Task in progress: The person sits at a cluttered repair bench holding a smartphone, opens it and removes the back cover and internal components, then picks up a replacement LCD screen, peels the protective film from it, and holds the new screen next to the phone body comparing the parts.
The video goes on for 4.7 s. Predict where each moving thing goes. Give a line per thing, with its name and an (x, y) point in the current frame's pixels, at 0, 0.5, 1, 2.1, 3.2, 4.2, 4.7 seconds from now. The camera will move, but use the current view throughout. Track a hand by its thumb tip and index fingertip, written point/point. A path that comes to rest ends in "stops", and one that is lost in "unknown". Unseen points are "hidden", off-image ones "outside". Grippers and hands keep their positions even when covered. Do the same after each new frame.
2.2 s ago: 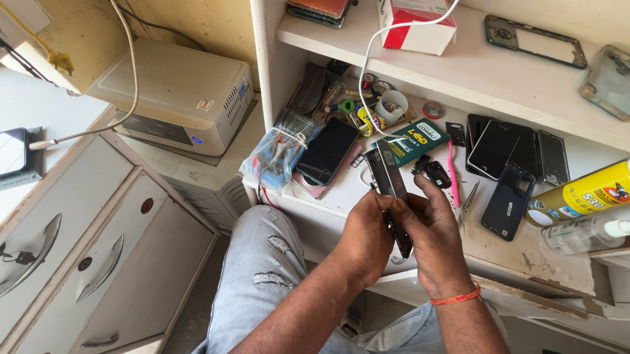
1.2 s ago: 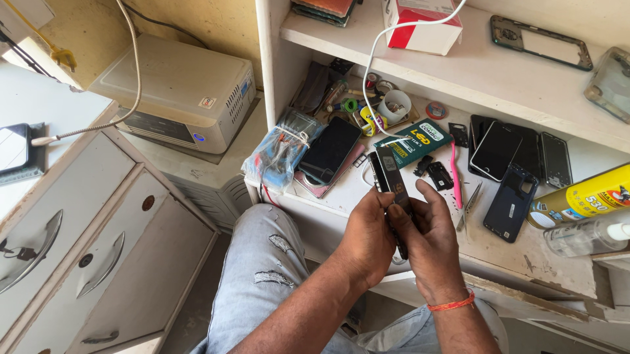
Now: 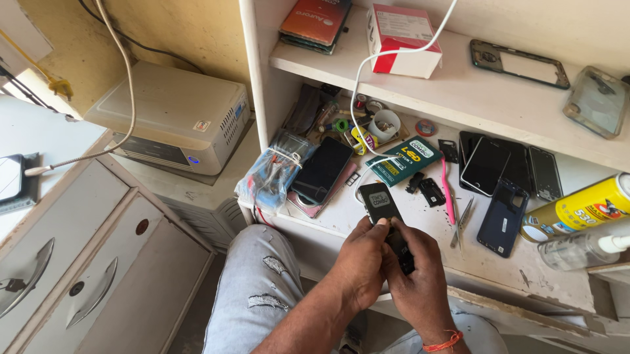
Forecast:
opened smartphone body with exposed battery: (384, 228) (387, 235) (387, 236) (434, 243) (375, 247) (381, 256) (384, 256)
left hand: (383, 219)/(393, 221) (376, 218)/(389, 220) (376, 215)/(391, 222) (383, 188)/(395, 217) (325, 192)/(393, 200) (343, 203)/(403, 219) (346, 200)/(406, 218)
right hand: (386, 250)/(395, 221) (420, 264)/(416, 240) (402, 272)/(411, 245) (479, 271)/(426, 250) (420, 288)/(397, 290) (413, 306)/(413, 297) (416, 308)/(416, 293)

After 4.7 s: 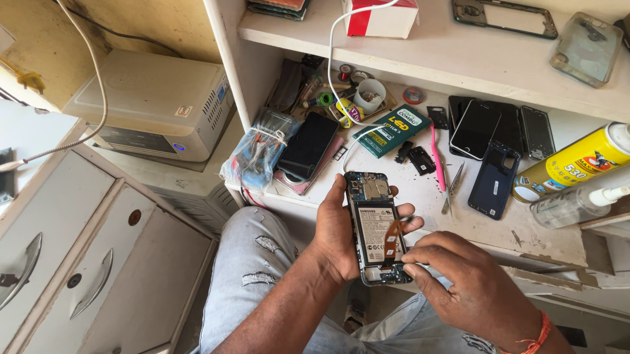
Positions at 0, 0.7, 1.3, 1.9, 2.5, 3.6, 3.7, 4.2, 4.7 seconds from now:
opened smartphone body with exposed battery: (377, 227) (378, 234) (381, 229) (372, 222) (375, 205) (370, 211) (364, 212) (362, 210) (371, 216)
left hand: (336, 175)/(396, 188) (345, 182)/(400, 199) (345, 176)/(401, 195) (327, 174)/(384, 181) (319, 162)/(382, 155) (334, 166)/(377, 185) (331, 166)/(367, 182) (327, 164)/(355, 174) (347, 151)/(379, 170)
right hand: (409, 275)/(408, 260) (410, 279)/(408, 266) (411, 278)/(409, 262) (414, 263)/(422, 235) (373, 269)/(415, 224) (370, 263)/(407, 218) (368, 263)/(421, 225) (373, 253)/(376, 227) (442, 235)/(430, 223)

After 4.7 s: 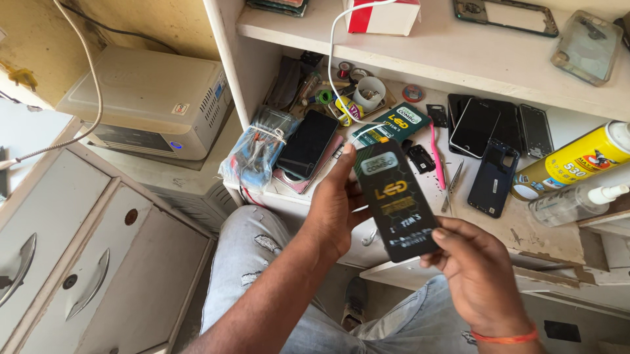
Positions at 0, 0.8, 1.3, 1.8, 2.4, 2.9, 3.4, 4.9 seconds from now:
opened smartphone body with exposed battery: (370, 215) (385, 225) (398, 229) (394, 230) (383, 227) (383, 225) (385, 223) (378, 217)
black replacement screen with printed film: (397, 202) (393, 221) (404, 227) (402, 228) (391, 225) (391, 222) (395, 215) (404, 202)
left hand: (347, 149)/(379, 168) (377, 181)/(400, 180) (410, 199)/(399, 208) (400, 197)/(400, 204) (385, 196)/(397, 185) (384, 194)/(396, 181) (383, 191)/(393, 190) (369, 182)/(386, 178)
right hand: (442, 234)/(429, 221) (433, 257)/(413, 250) (410, 252)/(395, 233) (409, 253)/(396, 232) (397, 255)/(394, 228) (395, 256)/(400, 227) (398, 249)/(404, 219) (396, 237)/(424, 202)

